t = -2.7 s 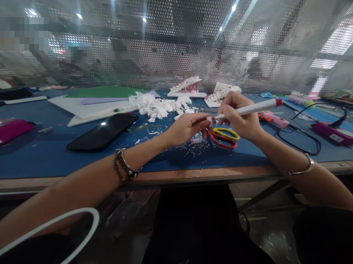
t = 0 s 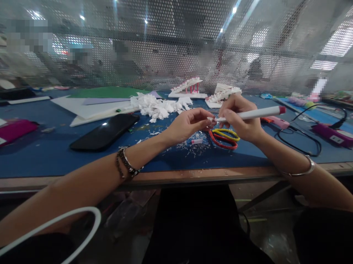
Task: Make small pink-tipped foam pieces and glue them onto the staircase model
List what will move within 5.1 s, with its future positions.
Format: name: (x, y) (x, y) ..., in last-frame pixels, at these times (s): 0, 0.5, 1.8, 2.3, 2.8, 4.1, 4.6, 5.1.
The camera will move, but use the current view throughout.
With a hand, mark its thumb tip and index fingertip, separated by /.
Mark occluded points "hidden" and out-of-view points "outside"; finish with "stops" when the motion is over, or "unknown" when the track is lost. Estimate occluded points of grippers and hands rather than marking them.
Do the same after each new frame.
left hand: (213, 122)/(212, 119) (212, 123)/(210, 119) (213, 125)/(212, 121) (213, 125)/(212, 121) (212, 121)/(211, 119) (211, 121)/(212, 109) (211, 119)/(215, 113) (210, 118)/(214, 115)

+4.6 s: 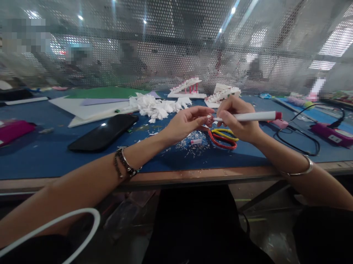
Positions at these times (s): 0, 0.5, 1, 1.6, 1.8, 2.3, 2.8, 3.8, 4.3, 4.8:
white marker with pink end: (248, 117) (248, 118) (248, 115) (246, 117) (241, 120) (240, 123) (252, 109) (218, 116) (207, 122) (207, 122)
small pink-tipped foam piece: (210, 118) (210, 118) (208, 119) (205, 120) (204, 120) (203, 117) (203, 116) (194, 109) hidden hidden
left hand: (210, 119)/(214, 113) (209, 118)/(213, 116) (207, 114)/(207, 120) (207, 111)/(203, 120) (207, 111)/(203, 120) (206, 110)/(200, 119) (203, 113)/(208, 113) (200, 113)/(197, 107) (193, 87)/(195, 86) (206, 90)/(208, 91)
right hand: (221, 112)/(224, 119) (220, 112)/(224, 119) (220, 109)/(222, 118) (215, 115)/(217, 121) (212, 119)/(216, 124) (211, 121)/(213, 123) (225, 101)/(224, 108) (219, 113)/(214, 113) unknown

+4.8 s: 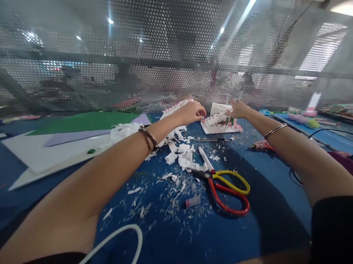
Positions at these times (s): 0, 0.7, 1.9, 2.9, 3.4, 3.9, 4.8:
curved white foam staircase model: (221, 122) (217, 123) (206, 124) (211, 128) stops
pink hot glue gun: (264, 146) (264, 146) (264, 146) (264, 146) (276, 146) (256, 139) (226, 128)
thin black pen: (212, 140) (212, 140) (212, 140) (231, 124) stops
left hand: (203, 118)/(205, 118) (205, 130)/(206, 129) (198, 135)/(198, 138) (198, 135)/(197, 138) (197, 135)/(198, 136) (198, 131)/(198, 129) (206, 123)/(207, 123)
right hand: (225, 116)/(229, 104) (222, 120)/(219, 109) (223, 142)/(224, 139) (239, 121)/(238, 117) (278, 148)/(295, 151) unknown

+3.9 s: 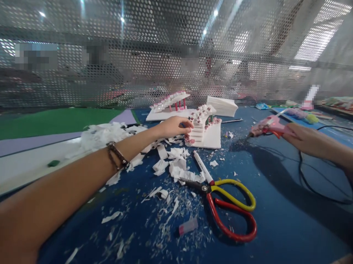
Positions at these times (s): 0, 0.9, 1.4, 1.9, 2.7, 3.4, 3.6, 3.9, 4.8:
small pink-tipped foam piece: hidden hidden hidden hidden (209, 129) (207, 130) (205, 136) (205, 143) (204, 144)
pink hot glue gun: (258, 139) (223, 126) (224, 126) (225, 126) (245, 128) (259, 129) stops
left hand: (192, 131)/(193, 129) (202, 123)/(203, 122) (206, 128)/(207, 127) (206, 131)/(208, 129) (209, 133)/(211, 126) (209, 134)/(212, 124) (203, 135)/(209, 128) (196, 127)/(196, 124) (196, 131)/(194, 126)

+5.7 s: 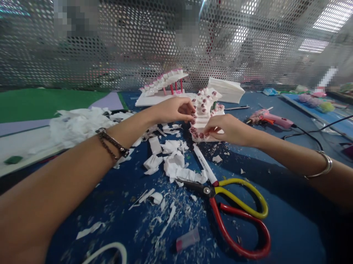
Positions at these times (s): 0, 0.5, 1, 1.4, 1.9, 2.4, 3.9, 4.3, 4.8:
white marker with pink end: (205, 165) (205, 165) (205, 165) (205, 165) (205, 165) (205, 165) (206, 167) (205, 164) (212, 168)
translucent pink marker cap: (188, 239) (188, 239) (188, 239) (188, 239) (188, 239) (188, 239) (188, 241) (182, 228) (172, 209)
left hand: (195, 120)/(193, 114) (195, 120)/(193, 114) (189, 101)/(196, 96) (187, 123)/(186, 125) (172, 205)/(161, 218) (166, 210)/(163, 221) (193, 253)/(191, 235) (182, 246)/(188, 235) (179, 211)/(186, 216)
right hand: (210, 135)/(205, 136) (209, 136)/(207, 136) (225, 120)/(217, 125) (230, 126)/(218, 131) (230, 163)/(218, 165) (227, 160)/(216, 166) (210, 176)/(202, 160) (216, 166)/(202, 170) (215, 158)/(208, 157)

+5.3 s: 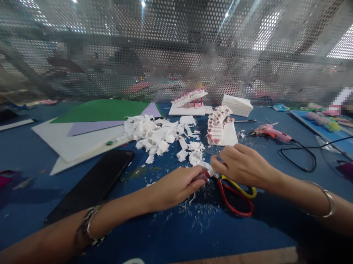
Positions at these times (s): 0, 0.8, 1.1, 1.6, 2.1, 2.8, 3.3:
white marker with pink end: (218, 164) (209, 169) (218, 167) (222, 164) (221, 172) (236, 176) (219, 176)
translucent pink marker cap: (204, 176) (215, 177) (219, 178) (223, 174) (220, 182) (233, 187) (222, 187)
red and yellow scissors: (228, 188) (228, 188) (228, 188) (228, 188) (228, 188) (245, 194) (242, 196)
bunch of white foam scraps: (192, 153) (192, 153) (192, 153) (195, 157) (165, 135) (168, 135) (168, 135)
white foam scrap strip: (207, 166) (207, 166) (207, 166) (207, 166) (207, 166) (207, 164) (166, 147)
left hand: (204, 181)/(197, 186) (203, 184)/(192, 192) (172, 152)/(175, 153) (201, 153)/(203, 152) (167, 129)/(171, 125) (203, 166)/(200, 166) (168, 141)/(168, 144)
right hand: (222, 160)/(218, 164) (206, 164)/(208, 168) (219, 161)/(217, 161) (225, 159)/(221, 160) (214, 175)/(220, 169) (230, 175)/(236, 174) (215, 176)/(214, 169)

